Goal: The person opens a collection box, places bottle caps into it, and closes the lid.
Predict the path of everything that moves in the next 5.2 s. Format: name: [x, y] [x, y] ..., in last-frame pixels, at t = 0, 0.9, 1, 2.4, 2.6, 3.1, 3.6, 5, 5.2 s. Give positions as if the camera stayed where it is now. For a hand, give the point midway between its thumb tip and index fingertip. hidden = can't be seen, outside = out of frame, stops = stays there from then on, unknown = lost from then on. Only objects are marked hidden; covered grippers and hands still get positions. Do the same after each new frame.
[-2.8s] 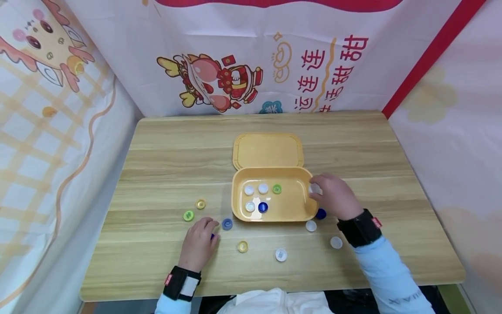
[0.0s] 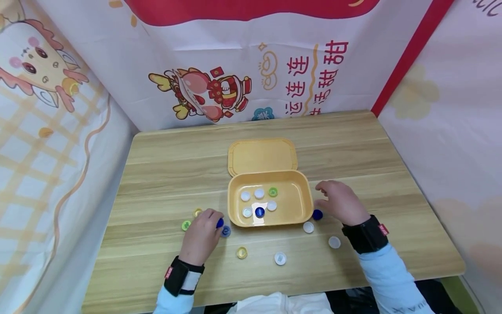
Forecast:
dark blue bottle cap: [220, 223] [267, 208] [271, 209] [276, 213] [276, 213] [275, 213] stops
dark blue bottle cap: [317, 215] [317, 215] [317, 215] [317, 215] [317, 215] [317, 215] [318, 214] [325, 200] [317, 192]
left hand: [220, 223] [267, 207] [270, 209] [272, 214] [273, 215] [273, 212] [253, 208] [198, 227] [198, 227]
right hand: [312, 197] [335, 208] [336, 209] [332, 215] [329, 215] [322, 214] [314, 211] [316, 200] [308, 194]

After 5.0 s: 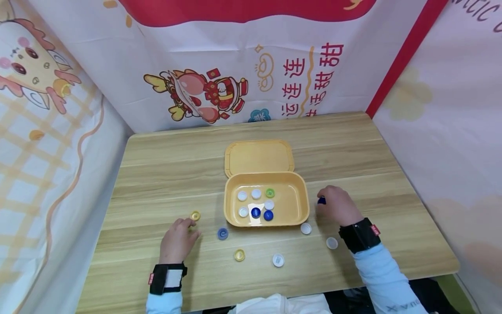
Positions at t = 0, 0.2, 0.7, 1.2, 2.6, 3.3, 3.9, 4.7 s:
dark blue bottle cap: [322, 201] [314, 193] [285, 187] [277, 192] [282, 192] stops
green bottle cap: hidden hidden hidden [189, 230] [186, 224] [186, 227] [191, 213] [266, 194]
left hand: [195, 229] [195, 229] [193, 230] [193, 231] [189, 222] [187, 226] [192, 212] [264, 196]
right hand: [313, 201] [305, 195] [279, 191] [274, 192] [286, 184] [325, 200] [333, 214] [343, 222]

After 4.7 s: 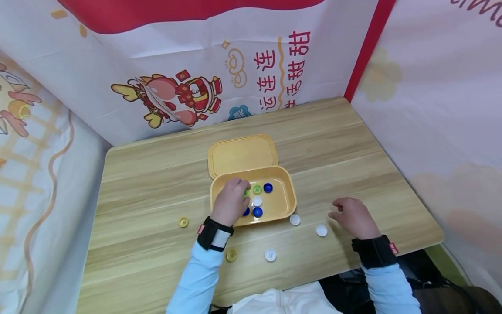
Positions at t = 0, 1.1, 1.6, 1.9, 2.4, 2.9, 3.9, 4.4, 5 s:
green bottle cap: [247, 192] hidden hidden hidden hidden [272, 203] stops
white bottle cap: [322, 230] [322, 230] [322, 230] [322, 230] [322, 230] [322, 230] [321, 229] [321, 229] [316, 198]
left hand: [245, 194] [277, 193] [279, 196] [278, 197] [278, 198] [259, 217] [239, 240] [238, 241] [223, 240]
right hand: [327, 210] [328, 210] [328, 210] [327, 210] [324, 210] [318, 215] [309, 228] [313, 230] [307, 198]

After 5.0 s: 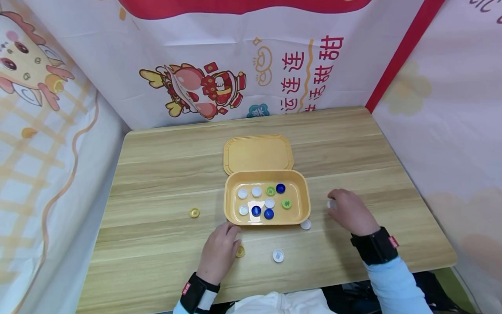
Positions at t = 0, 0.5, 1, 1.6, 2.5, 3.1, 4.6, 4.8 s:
white bottle cap: [332, 204] [282, 188] [245, 188] [241, 196] [249, 199] stops
translucent light blue bottle cap: [223, 230] [223, 230] [223, 230] [223, 230] [224, 230] [226, 231] [261, 197] [266, 198]
left hand: [237, 236] [228, 237] [219, 238] [215, 237] [221, 230] [223, 230] [260, 197] [264, 197]
right hand: [324, 204] [278, 192] [248, 197] [240, 197] [246, 191] [285, 194] [343, 202] [343, 202]

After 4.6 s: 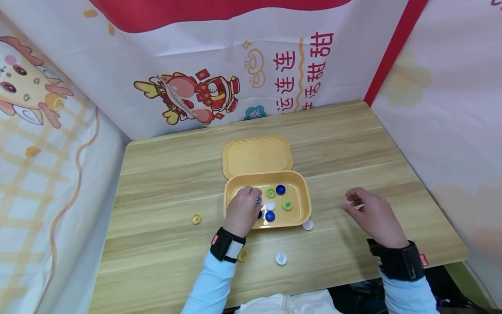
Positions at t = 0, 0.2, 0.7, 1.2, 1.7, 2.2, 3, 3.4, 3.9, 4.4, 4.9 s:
white bottle cap: [308, 224] [308, 224] [308, 224] [308, 224] [308, 224] [308, 224] [306, 224] [306, 224] [317, 216] [306, 187] [279, 189]
left hand: [257, 200] [261, 200] [262, 202] [260, 199] [258, 199] [232, 202] [206, 228] [223, 239] [227, 241] [227, 242] [231, 245]
right hand: [340, 201] [341, 201] [341, 202] [340, 203] [337, 205] [325, 214] [296, 220] [296, 219] [309, 216] [299, 190] [274, 194]

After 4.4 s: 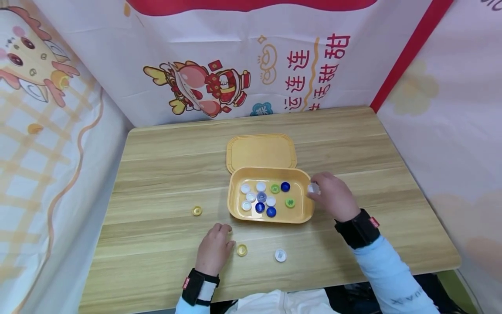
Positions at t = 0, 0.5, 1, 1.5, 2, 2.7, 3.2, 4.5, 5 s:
white bottle cap: [313, 188] [285, 187] hidden hidden hidden hidden [281, 196] stops
translucent yellow bottle cap: [242, 250] [242, 250] [242, 250] [242, 247] [244, 247] [245, 248] [246, 246] [254, 222] hidden
left hand: [230, 236] [234, 239] [239, 242] [242, 243] [244, 245] [244, 247] [244, 248] [254, 221] [277, 204]
right hand: [305, 190] [279, 192] [276, 195] [274, 193] [273, 192] [274, 192] [289, 186] [323, 203] [329, 204]

